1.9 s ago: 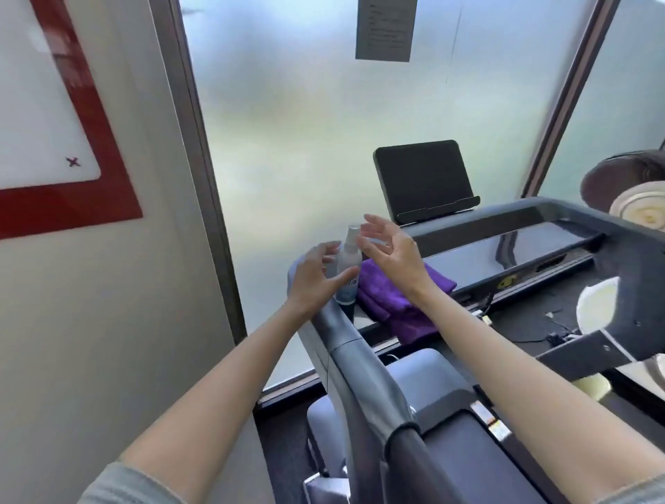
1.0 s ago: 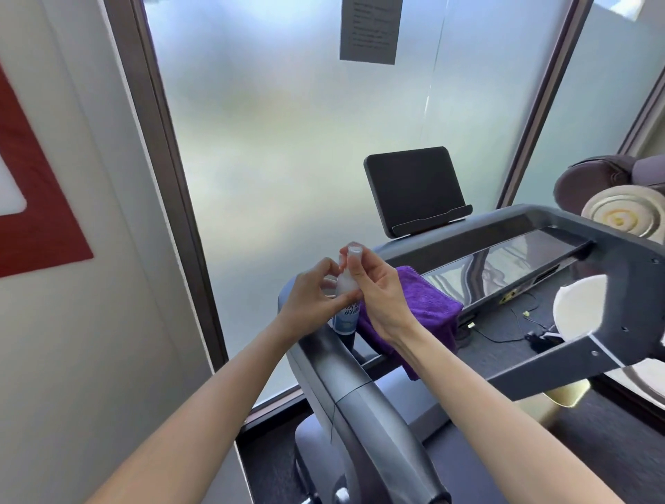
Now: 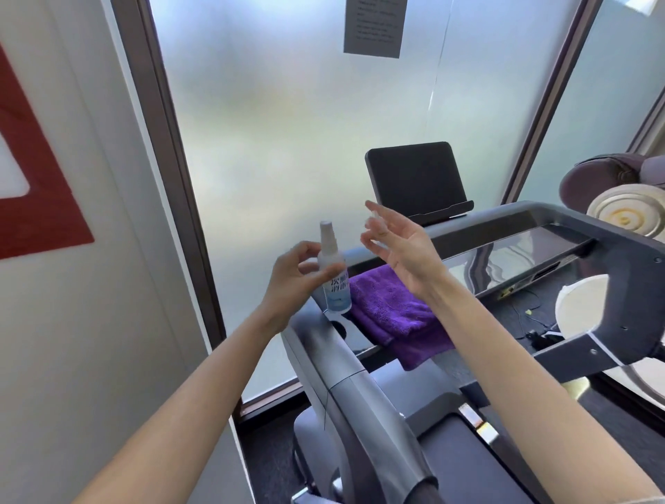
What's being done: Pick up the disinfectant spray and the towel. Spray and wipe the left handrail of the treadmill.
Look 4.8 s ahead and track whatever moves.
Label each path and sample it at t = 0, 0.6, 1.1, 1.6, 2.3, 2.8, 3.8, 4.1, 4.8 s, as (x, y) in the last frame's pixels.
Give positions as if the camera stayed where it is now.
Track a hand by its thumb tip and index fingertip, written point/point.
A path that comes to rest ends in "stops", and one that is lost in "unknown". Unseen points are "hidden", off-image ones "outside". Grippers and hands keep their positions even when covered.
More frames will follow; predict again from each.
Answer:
white disinfectant spray bottle: (334, 273) (314, 261) (343, 265) (399, 284) (433, 279) (468, 266) outside outside outside
purple towel: (396, 312) (396, 312) (396, 312) (396, 312) (402, 309) (415, 262) outside outside hidden
small clear bottle cap: (376, 224) (338, 310) stops
left hand: (341, 267)/(332, 257) (327, 247)/(315, 234) (361, 257)/(345, 239) (396, 297)/(388, 235) (386, 286)/(379, 283) (389, 238)/(378, 233) outside outside outside
right hand: (368, 221)/(364, 207) (340, 315)/(336, 317) (338, 255)/(357, 193) (391, 264)/(402, 216) (427, 260)/(442, 218) (456, 242)/(470, 206) outside/(626, 418) outside outside

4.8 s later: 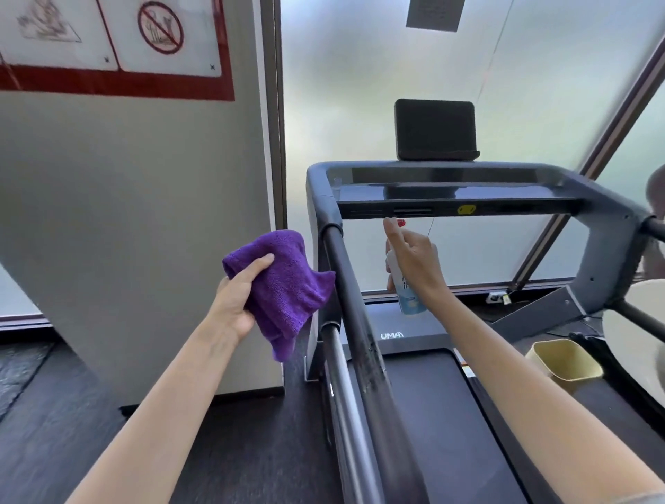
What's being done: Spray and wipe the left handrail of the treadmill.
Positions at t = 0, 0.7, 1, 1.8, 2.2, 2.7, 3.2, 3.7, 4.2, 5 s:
white disinfectant spray bottle: (403, 272) (395, 270) (400, 264) (402, 269) (405, 263) (400, 263) (418, 296) (423, 314) (465, 374) (483, 406)
purple towel: (281, 289) (288, 288) (282, 288) (284, 284) (284, 278) (287, 278) (291, 293) (293, 318) (293, 338) (297, 368)
left hand: (277, 257)/(274, 256) (290, 258)/(285, 255) (287, 256)/(281, 254) (289, 255)/(282, 255) (283, 252)/(277, 247) (285, 249)/(279, 245) (290, 264)/(284, 259) (290, 285)/(284, 278) (292, 302)/(286, 295) (300, 322)/(291, 318)
right hand: (389, 219)/(395, 258) (384, 249)/(392, 229) (375, 243)/(393, 205) (384, 266)/(377, 222) (385, 261)/(375, 223) (384, 257)/(376, 221) (404, 287)/(387, 244) (409, 303)/(394, 261) (442, 358)/(426, 306) (460, 388)/(448, 331)

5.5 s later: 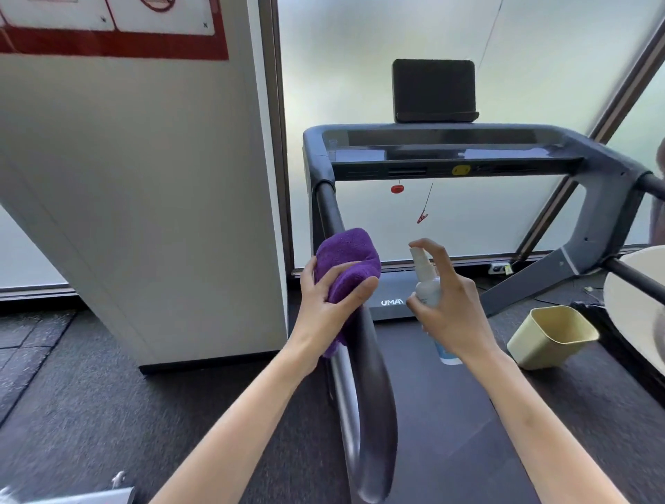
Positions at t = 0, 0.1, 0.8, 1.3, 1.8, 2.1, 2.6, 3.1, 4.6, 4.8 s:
white disinfectant spray bottle: (433, 306) (431, 302) (398, 269) (394, 262) (391, 251) (384, 237) (391, 248) (393, 239) (378, 239) (376, 239)
purple towel: (346, 275) (347, 274) (335, 236) (331, 240) (328, 218) (330, 214) (331, 217) (333, 222) (331, 215) (331, 214)
left hand: (384, 282)/(372, 264) (377, 271)/(370, 265) (358, 221)/(350, 226) (348, 232)/(343, 231) (348, 207)/(342, 200) (348, 209)/(342, 205) (347, 187)/(349, 203) (350, 208)/(345, 214) (349, 198)/(339, 200) (349, 197)/(339, 200)
right hand: (417, 294)/(409, 245) (416, 291)/(409, 245) (385, 261)/(378, 218) (382, 256)/(375, 212) (380, 243)/(375, 203) (374, 230)/(369, 189) (379, 241)/(375, 200) (381, 231)/(379, 189) (363, 232)/(359, 190) (362, 232)/(358, 189)

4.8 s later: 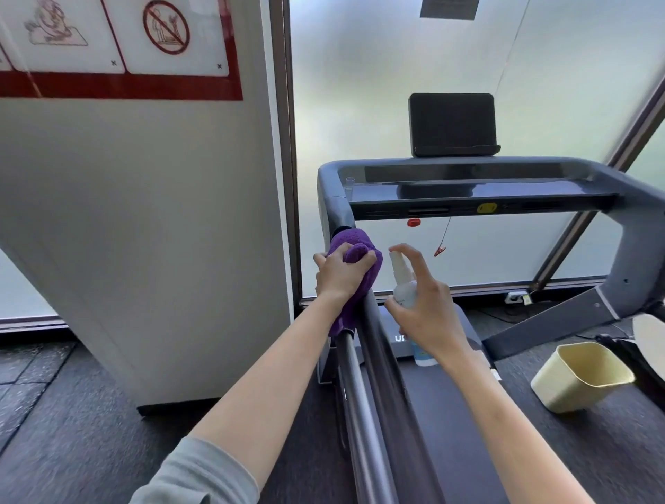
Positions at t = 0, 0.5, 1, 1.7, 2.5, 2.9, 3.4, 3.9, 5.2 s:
white disinfectant spray bottle: (412, 308) (435, 334) (502, 428) outside outside outside outside outside outside
purple towel: (353, 268) (361, 306) (385, 373) (396, 457) outside outside (401, 442) (406, 482) (397, 414)
left hand: (374, 251)/(362, 252) (388, 288)/(377, 287) (422, 365)/(404, 365) (422, 437)/(413, 446) (355, 499)/(353, 488) outside (443, 417)/(422, 405) (450, 459)/(420, 439) (439, 405)/(418, 378)
right hand: (394, 296)/(389, 249) (417, 321)/(410, 275) (472, 402)/(466, 345) (493, 473)/(485, 408) outside outside outside/(553, 497) outside/(526, 486) (473, 478)/(472, 414)

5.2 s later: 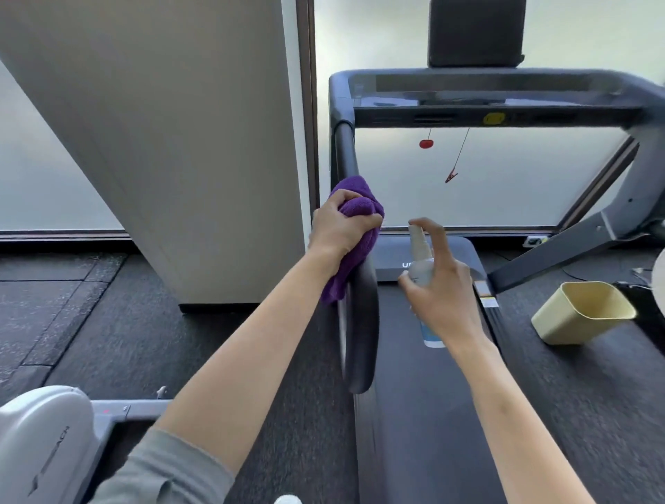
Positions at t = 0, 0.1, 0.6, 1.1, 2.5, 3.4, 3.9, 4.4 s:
white disinfectant spray bottle: (426, 287) (424, 279) (427, 253) (409, 222) (402, 199) (421, 205) (418, 207) (422, 224)
purple towel: (353, 225) (351, 206) (348, 196) (342, 193) (349, 149) (350, 149) (350, 145) (354, 183)
left hand: (384, 217)/(373, 203) (384, 200)/(370, 185) (371, 170)/(367, 185) (366, 178)/(357, 180) (373, 141)/(361, 134) (375, 140)/(361, 138) (378, 140)/(360, 142) (389, 188)/(376, 188)
right hand: (405, 273)/(408, 225) (405, 265)/(407, 218) (413, 241)/(418, 193) (396, 211)/(400, 167) (390, 192)/(391, 151) (411, 197)/(412, 152) (407, 200)/(410, 156) (410, 215)/(413, 168)

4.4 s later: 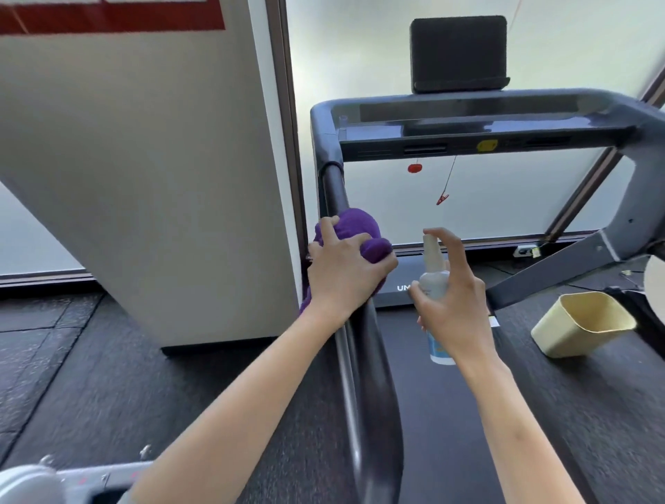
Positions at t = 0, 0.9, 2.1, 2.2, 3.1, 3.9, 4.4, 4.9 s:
white disinfectant spray bottle: (437, 299) (468, 350) outside outside outside outside outside outside
purple towel: (351, 246) (360, 271) (367, 404) (365, 405) outside (384, 443) (373, 395) (370, 480)
left hand: (393, 253)/(377, 250) (396, 262)/(376, 247) (408, 383)/(390, 354) (390, 383)/(388, 362) outside/(372, 453) (447, 445)/(356, 374) (427, 389)/(343, 328) (413, 493)/(338, 428)
right hand: (420, 284)/(422, 234) (444, 330)/(450, 278) outside/(491, 445) outside/(489, 460) outside/(503, 491) outside/(506, 458) outside/(504, 462) outside/(493, 463)

